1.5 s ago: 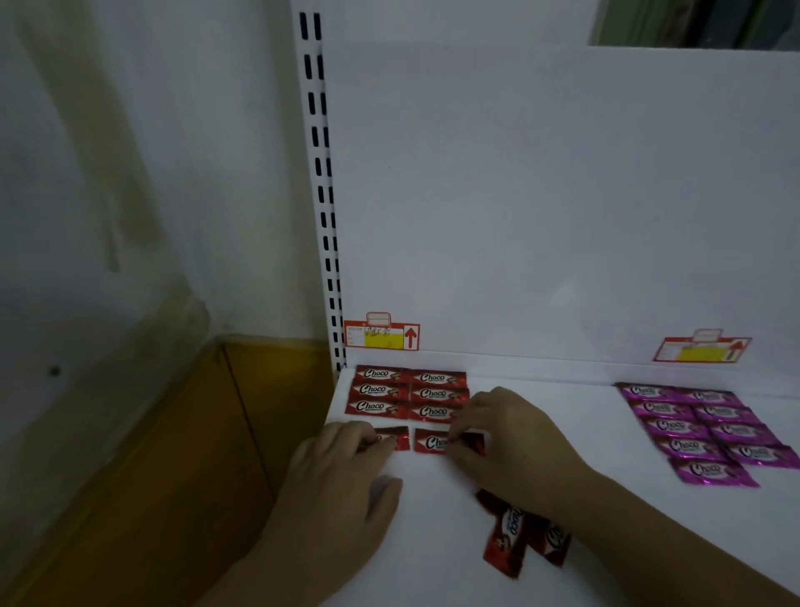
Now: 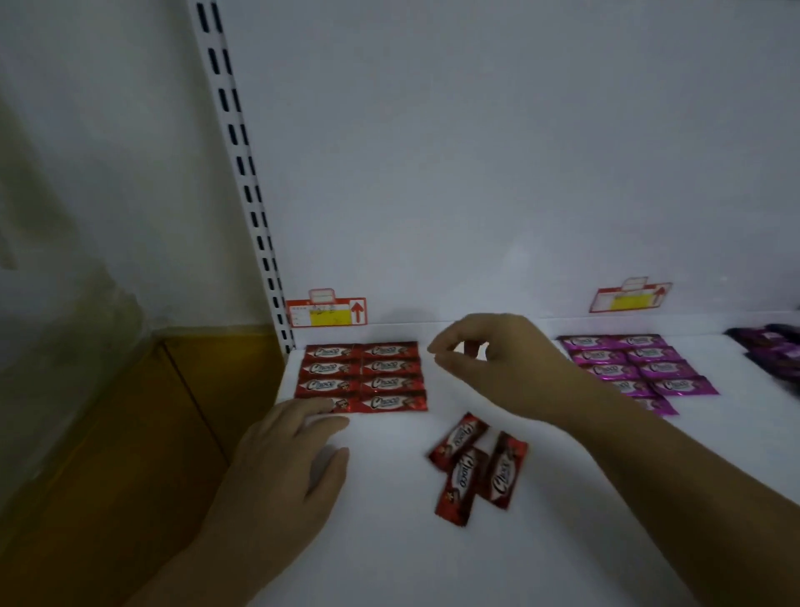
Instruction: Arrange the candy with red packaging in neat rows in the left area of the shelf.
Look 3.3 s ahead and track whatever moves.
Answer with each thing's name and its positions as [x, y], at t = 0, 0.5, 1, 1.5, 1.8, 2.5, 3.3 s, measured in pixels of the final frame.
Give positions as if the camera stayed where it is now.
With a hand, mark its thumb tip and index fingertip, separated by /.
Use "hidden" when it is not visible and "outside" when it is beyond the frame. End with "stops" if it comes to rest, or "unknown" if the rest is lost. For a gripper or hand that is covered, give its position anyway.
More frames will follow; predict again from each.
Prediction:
red Choco candy packet: [458, 441] [465, 439] [458, 447] [448, 444] [357, 436] [328, 447] [326, 428]
red Choco candy packet: [504, 469] [508, 473] [519, 481] [534, 440] [509, 426] [398, 429] [395, 417]
left hand: [347, 445]/[352, 411] [484, 442]/[463, 399] [465, 446]/[455, 400] [452, 448]/[455, 435] [366, 434]/[368, 393] [346, 483]/[348, 458] [343, 476]/[338, 457]
right hand: [436, 349]/[424, 353] [504, 492]/[480, 429] [511, 493]/[515, 471] [537, 442]/[543, 435] [516, 422]/[521, 422] [399, 433]/[389, 414] [401, 431]/[397, 417]

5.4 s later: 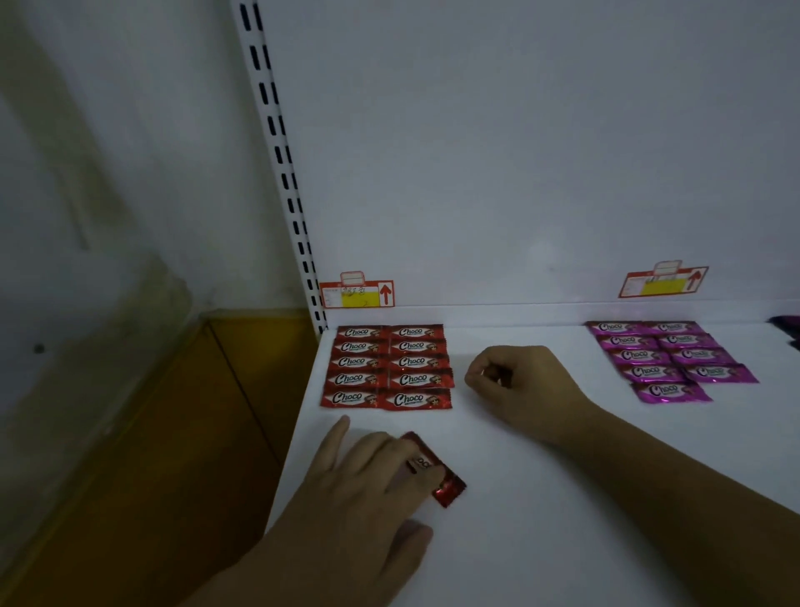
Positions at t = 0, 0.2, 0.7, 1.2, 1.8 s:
red Choco candy packet: hidden [378, 450] [359, 424] [352, 420] [352, 420]
right hand: [468, 373]/[464, 380] [471, 373]/[468, 385] [478, 375]/[477, 392] [458, 387]/[442, 382] [434, 416]/[412, 404]

